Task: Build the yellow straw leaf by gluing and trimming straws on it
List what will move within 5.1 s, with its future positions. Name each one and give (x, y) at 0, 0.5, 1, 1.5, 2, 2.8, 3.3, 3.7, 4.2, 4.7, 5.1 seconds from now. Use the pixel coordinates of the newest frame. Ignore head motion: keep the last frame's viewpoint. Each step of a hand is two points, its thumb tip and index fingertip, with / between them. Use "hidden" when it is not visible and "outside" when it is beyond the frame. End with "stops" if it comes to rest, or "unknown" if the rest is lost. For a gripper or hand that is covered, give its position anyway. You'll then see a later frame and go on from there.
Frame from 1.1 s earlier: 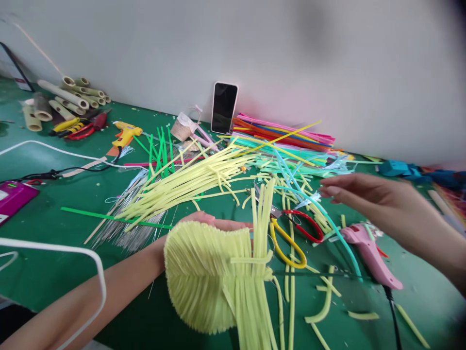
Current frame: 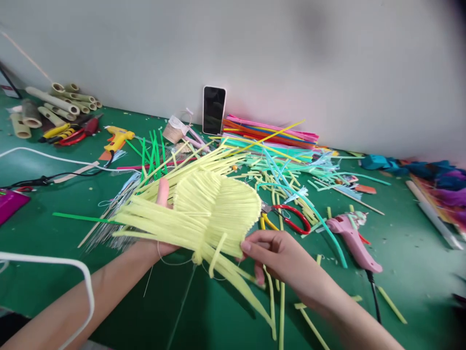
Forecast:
right hand: (240, 249)/(243, 257) (237, 257)/(239, 256) (238, 253)/(241, 254) (239, 257)/(243, 255) (240, 255)/(243, 253) (235, 256)/(242, 253) (238, 251)/(239, 252) (235, 257)/(239, 251) (233, 256)/(239, 252) (235, 250)/(237, 250) (233, 256)/(235, 251)

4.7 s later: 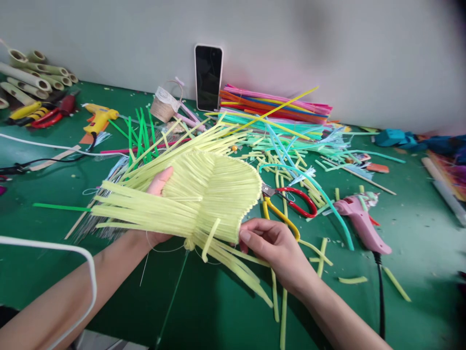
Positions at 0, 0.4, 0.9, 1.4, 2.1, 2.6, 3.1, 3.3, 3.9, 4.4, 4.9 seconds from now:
right hand: (235, 239)/(237, 238) (234, 245)/(235, 239) (233, 248)/(237, 240) (234, 235)/(236, 238) (232, 244)/(236, 239) (230, 243)/(239, 240) (233, 236)/(236, 239) (233, 236)/(236, 239) (234, 237)/(237, 244) (233, 243)/(238, 244) (233, 243)/(237, 244)

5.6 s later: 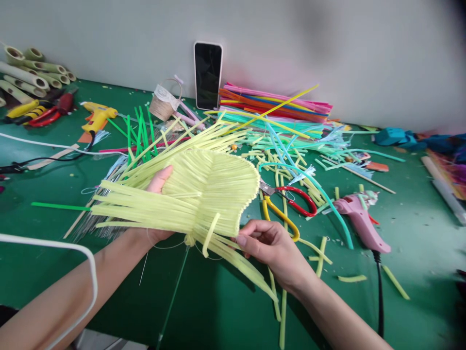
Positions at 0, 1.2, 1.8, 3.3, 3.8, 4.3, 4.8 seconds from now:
left hand: (175, 165)/(195, 163) (176, 166)/(197, 167) (178, 168)/(195, 169) (171, 167)/(188, 168) (166, 166)/(192, 160) (167, 172)/(190, 170) (181, 176)/(196, 173)
right hand: (232, 244)/(239, 245) (240, 228)/(241, 228) (243, 230)/(242, 232) (237, 233)/(245, 230) (243, 225)/(240, 227) (246, 224)/(244, 226) (247, 235)/(250, 232)

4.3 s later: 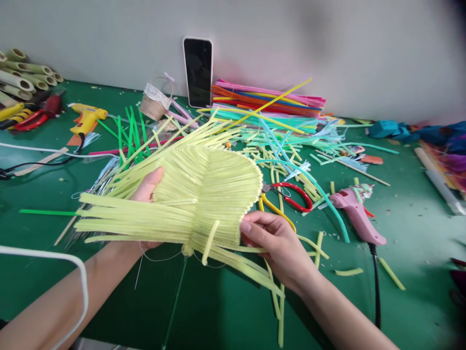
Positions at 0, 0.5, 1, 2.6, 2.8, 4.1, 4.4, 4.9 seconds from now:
left hand: (159, 173)/(184, 170) (174, 177)/(190, 173) (174, 177)/(191, 172) (173, 180)/(193, 176) (175, 180)/(195, 177) (176, 177)/(194, 171) (174, 177)/(192, 173) (175, 178)/(190, 173)
right hand: (240, 223)/(239, 225) (241, 234)/(244, 231) (239, 236)/(243, 233) (244, 228)/(249, 226) (246, 224)/(248, 226) (242, 224)/(242, 227) (242, 227)/(242, 230) (241, 233)/(245, 234)

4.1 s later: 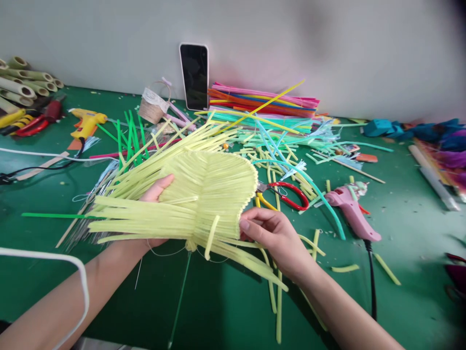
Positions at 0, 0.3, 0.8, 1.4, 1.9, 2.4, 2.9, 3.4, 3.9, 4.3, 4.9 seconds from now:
right hand: (238, 222)/(238, 225) (237, 225)/(238, 228) (237, 231)/(241, 232) (233, 232)/(245, 234) (234, 234)/(240, 234) (235, 234)/(240, 234) (232, 237)/(241, 236) (233, 233)/(239, 235) (232, 236)/(240, 235) stops

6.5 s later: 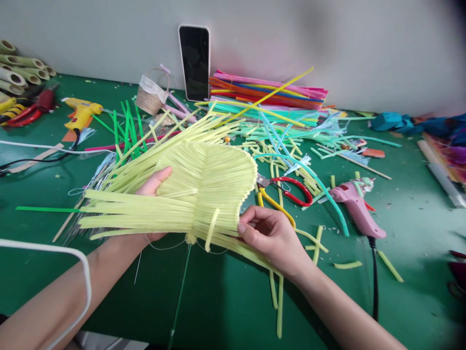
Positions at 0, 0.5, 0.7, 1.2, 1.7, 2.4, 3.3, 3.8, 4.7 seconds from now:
right hand: (229, 238)/(241, 234) (229, 241)/(236, 231) (228, 240)/(238, 233) (238, 219)/(237, 222) (233, 229)/(238, 224) (234, 234)/(239, 227) (230, 234)/(240, 229) (232, 228)/(239, 226) (234, 227)/(240, 221)

